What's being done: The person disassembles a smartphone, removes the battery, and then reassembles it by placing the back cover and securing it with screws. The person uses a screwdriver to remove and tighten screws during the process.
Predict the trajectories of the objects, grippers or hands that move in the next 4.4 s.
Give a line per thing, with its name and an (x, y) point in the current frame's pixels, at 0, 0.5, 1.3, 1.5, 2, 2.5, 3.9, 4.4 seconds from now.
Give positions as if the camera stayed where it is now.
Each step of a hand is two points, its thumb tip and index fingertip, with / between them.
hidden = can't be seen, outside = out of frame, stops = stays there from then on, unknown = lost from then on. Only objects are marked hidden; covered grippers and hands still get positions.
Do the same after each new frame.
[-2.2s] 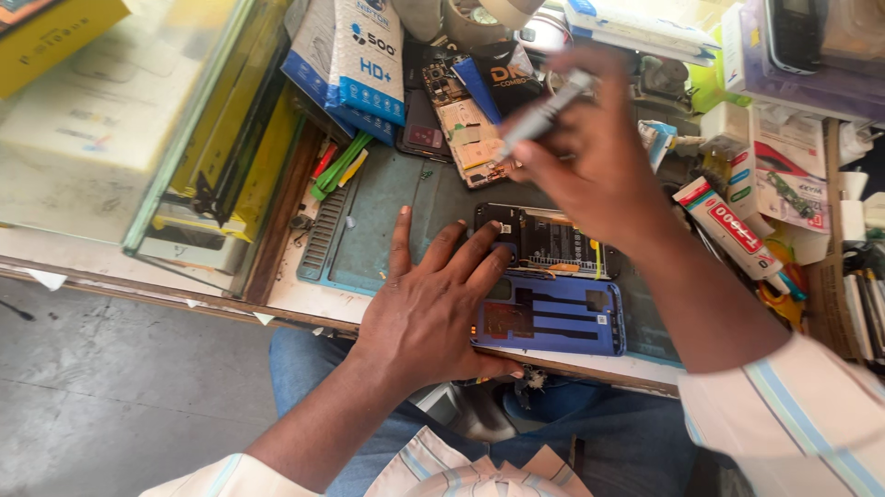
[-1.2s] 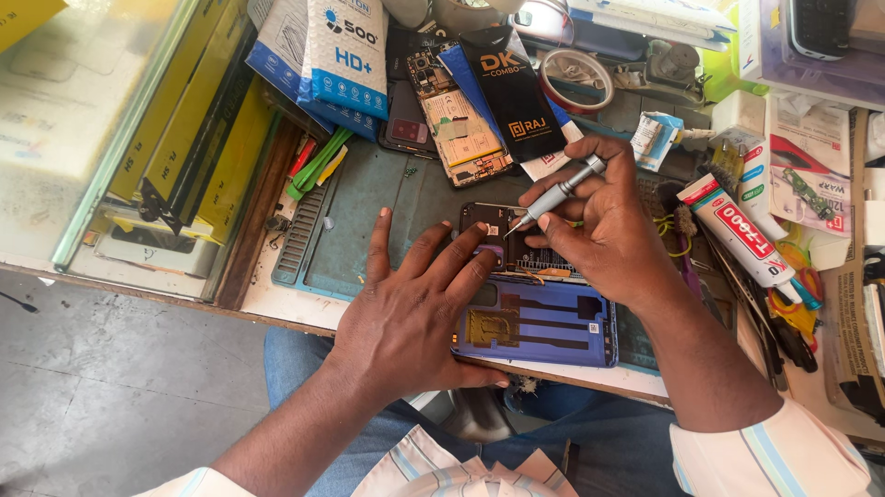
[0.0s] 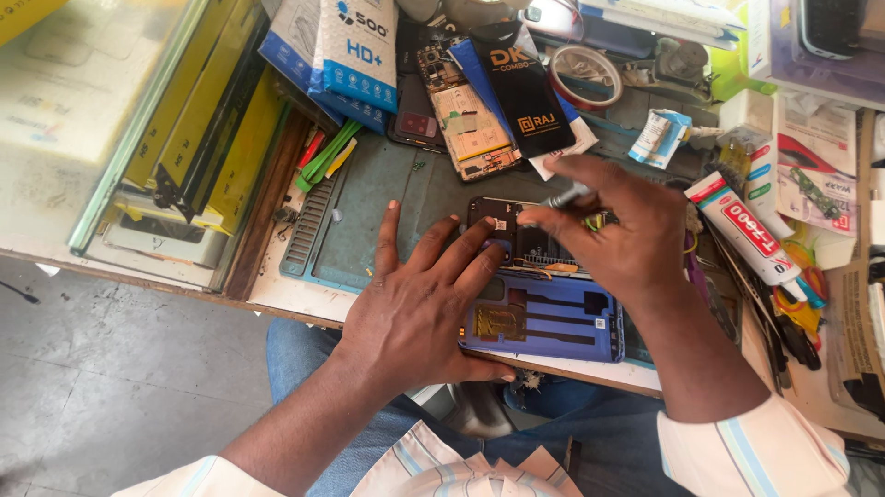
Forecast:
silver precision screwdriver: (560, 200) (560, 188) (542, 199) (579, 185) (556, 134) (597, 183) (433, 179) (511, 196)
left hand: (511, 382)/(493, 242) (510, 381)/(492, 239) (509, 386)/(492, 237) (510, 381)/(488, 240) (492, 297)/(456, 184) (446, 223)/(429, 164) (414, 268)/(376, 198) (444, 260)/(433, 232)
right hand: (529, 217)/(541, 156) (534, 207)/(549, 140) (527, 222)/(546, 156) (554, 201)/(591, 129) (529, 156)/(574, 54) (569, 200)/(625, 102) (424, 201)/(420, 147) (495, 212)/(518, 152)

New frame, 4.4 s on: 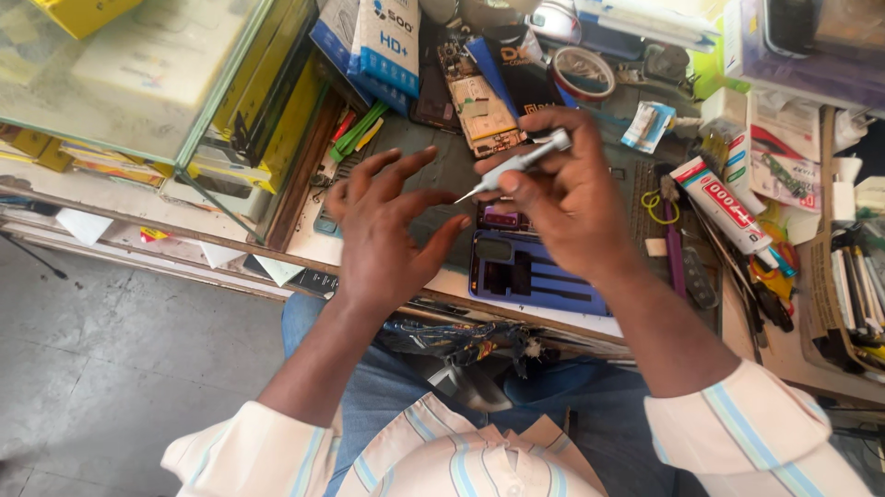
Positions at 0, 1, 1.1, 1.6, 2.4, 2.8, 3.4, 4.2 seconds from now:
silver precision screwdriver: (519, 163) (557, 183) (559, 183) (561, 190) (556, 208) (546, 208) (542, 205) (552, 200)
left hand: (457, 226)/(447, 201) (492, 226)/(489, 217) (492, 226)/(489, 214) (487, 235)/(493, 213) (473, 252)/(494, 234) (474, 254)/(495, 231) (476, 252)/(489, 224) (478, 252)/(493, 225)
right hand: (504, 177)/(525, 125) (551, 195)/(574, 148) (552, 194)/(577, 145) (549, 204)/(578, 141) (538, 227)/(552, 166) (528, 231)/(534, 162) (523, 224)/(532, 161) (530, 223)/(542, 153)

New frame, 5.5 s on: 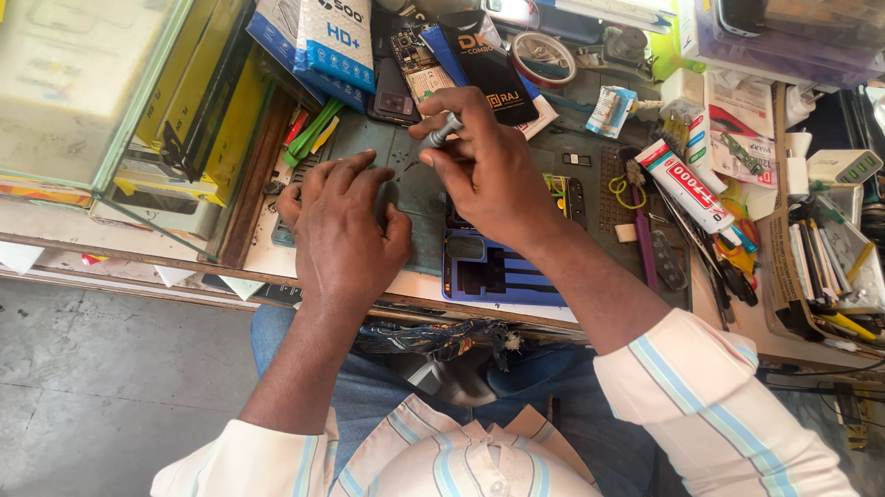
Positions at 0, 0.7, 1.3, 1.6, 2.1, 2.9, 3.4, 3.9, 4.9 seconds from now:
silver precision screwdriver: (438, 135) (426, 139) (464, 145) (461, 153) (459, 158) (463, 157) (522, 126) (489, 134) (475, 132)
left hand: (387, 211)/(384, 173) (388, 216)/(390, 188) (408, 210)/(402, 183) (409, 209)/(409, 196) (405, 209)/(404, 200) (408, 202)/(407, 192) (439, 229)/(418, 186) (461, 248)/(444, 202) (453, 236)/(442, 205)
right hand: (428, 156)/(432, 108) (413, 162)/(413, 110) (454, 157)/(468, 100) (454, 165)/(468, 104) (448, 173)/(460, 110) (455, 171)/(469, 111) (505, 142)/(533, 66) (479, 149)/(490, 82) (466, 151)/(454, 81)

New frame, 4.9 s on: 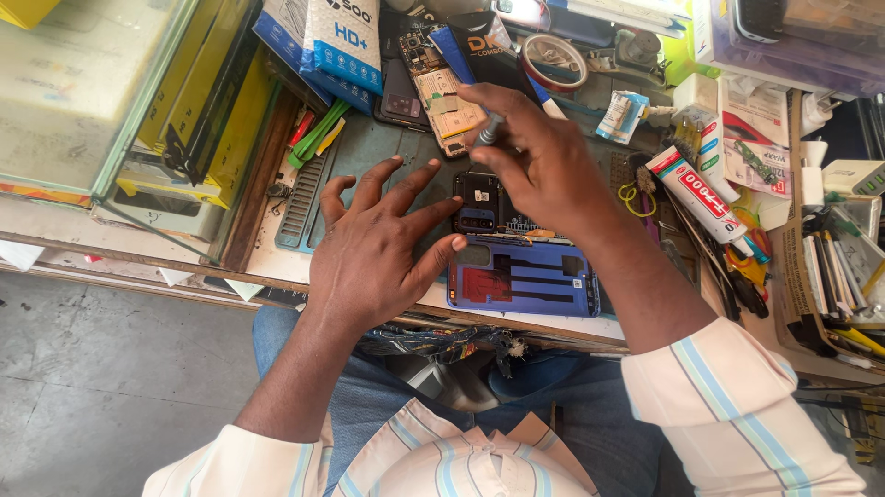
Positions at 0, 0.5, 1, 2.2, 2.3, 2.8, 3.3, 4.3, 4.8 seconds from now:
silver precision screwdriver: (487, 134) (490, 127) (494, 128) (493, 137) (498, 133) (523, 149) (533, 157) (488, 160) (488, 163)
left hand: (463, 239)/(451, 207) (456, 232)/(455, 202) (451, 235)/(448, 199) (397, 187)/(399, 186) (391, 185)/(401, 185) (398, 184)/(398, 182) (432, 170)/(430, 181) (421, 158)/(428, 178) (423, 161)/(432, 181)
right hand: (478, 153)/(468, 83) (478, 147)/(467, 77) (462, 152)/(467, 70) (477, 154)/(482, 84) (484, 155)/(491, 87) (503, 165)/(528, 91) (509, 173)/(549, 95) (466, 177)/(503, 104) (468, 180)/(502, 115)

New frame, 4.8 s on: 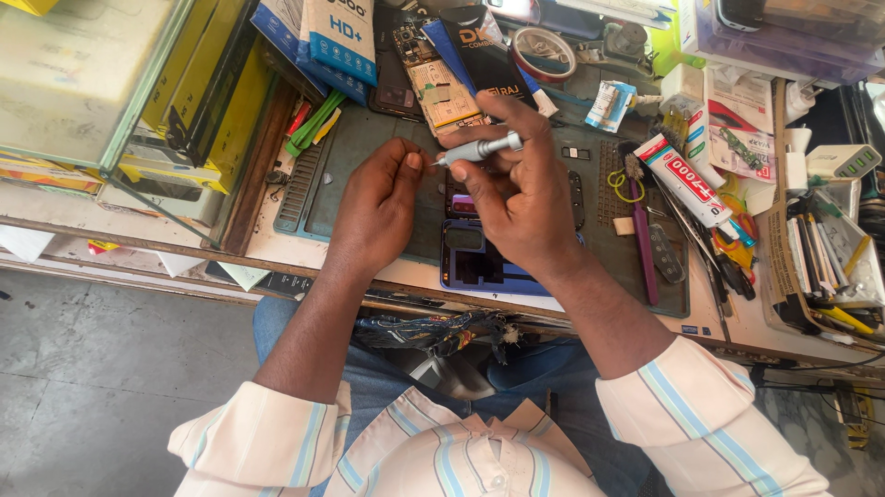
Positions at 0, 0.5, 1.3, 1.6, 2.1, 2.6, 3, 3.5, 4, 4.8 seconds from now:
silver precision screwdriver: (477, 149) (528, 124) (506, 128) (511, 123) (514, 121) (518, 122) (518, 123) (514, 126) (535, 129) (510, 144)
left hand: (416, 151)/(425, 171) (457, 201)/(456, 185) (454, 204)/(455, 190) (452, 204)/(456, 188) (445, 202)/(456, 187) (418, 179)/(429, 143) (392, 165)/(387, 157) (405, 156)/(390, 150) (395, 145)/(380, 138) (436, 176)/(444, 177)
right hand: (458, 166)/(489, 102) (510, 141)/(542, 65) (499, 146)/(503, 78) (495, 145)/(501, 74) (494, 141)/(501, 74) (496, 143)/(503, 81) (501, 142)/(520, 65) (497, 145)/(509, 69) (518, 140)/(547, 71) (499, 156)/(537, 85)

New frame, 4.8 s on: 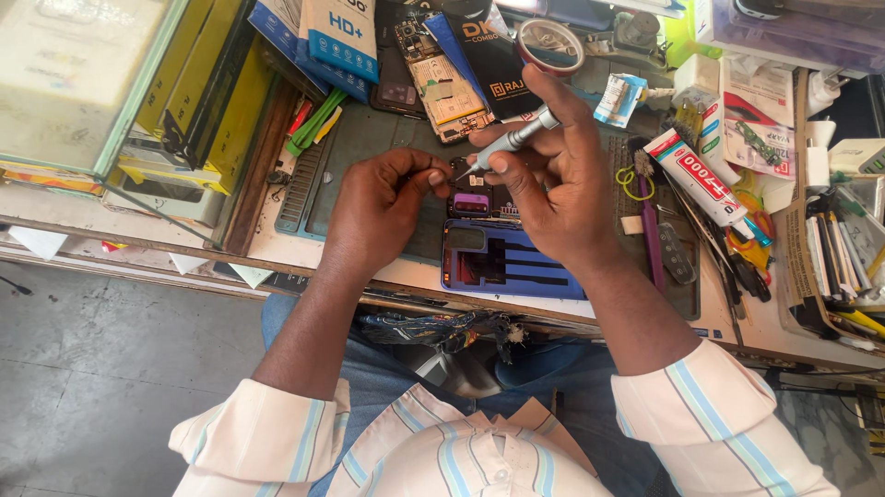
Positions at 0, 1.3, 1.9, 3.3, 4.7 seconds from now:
silver precision screwdriver: (509, 142) (501, 151) (482, 179) (463, 184) (470, 182)
left hand: (435, 174)/(443, 175) (429, 177)/(452, 168) (446, 205)/(440, 182) stops
right hand: (497, 155)/(536, 81) (487, 168)/(513, 95) (476, 197)/(476, 129) (451, 203)/(450, 133) (455, 203)/(456, 138)

